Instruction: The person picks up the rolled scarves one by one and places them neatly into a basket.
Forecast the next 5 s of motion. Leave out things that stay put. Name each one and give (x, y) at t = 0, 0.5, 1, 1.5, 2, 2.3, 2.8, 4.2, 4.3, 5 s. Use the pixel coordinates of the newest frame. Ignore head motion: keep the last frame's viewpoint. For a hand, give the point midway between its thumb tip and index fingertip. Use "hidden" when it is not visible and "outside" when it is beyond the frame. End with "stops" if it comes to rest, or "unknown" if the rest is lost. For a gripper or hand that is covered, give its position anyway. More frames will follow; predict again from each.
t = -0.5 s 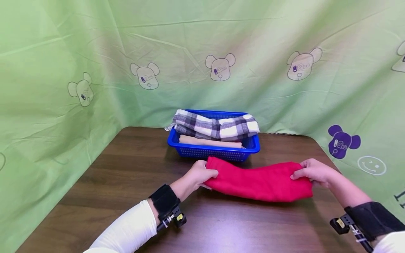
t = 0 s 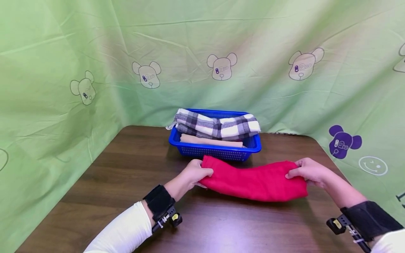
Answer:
red folded scarf: (254, 183) (248, 183) (244, 181) (239, 180) (233, 179) (230, 175) (227, 168) (221, 142) (221, 140) (218, 128)
left hand: (211, 174) (205, 175) (201, 174) (196, 174) (189, 173) (185, 169) (181, 163) (177, 136) (177, 135) (178, 122)
right hand: (289, 179) (283, 179) (280, 176) (277, 175) (274, 173) (271, 169) (268, 159) (259, 131) (259, 129) (255, 117)

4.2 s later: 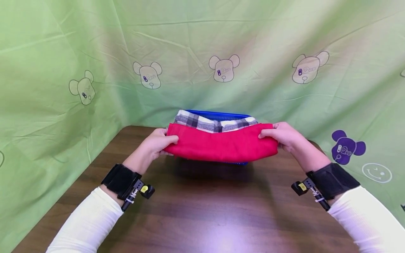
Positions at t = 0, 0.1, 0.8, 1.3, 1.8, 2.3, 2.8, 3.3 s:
red folded scarf: (222, 146) (222, 144) (220, 131) (218, 126) (218, 131) (217, 134) stops
left hand: (177, 139) (178, 138) (178, 125) (178, 119) (181, 124) (179, 130) (179, 133) (176, 133)
right hand: (262, 135) (261, 134) (257, 121) (255, 116) (253, 124) (253, 131) (252, 135) (257, 138)

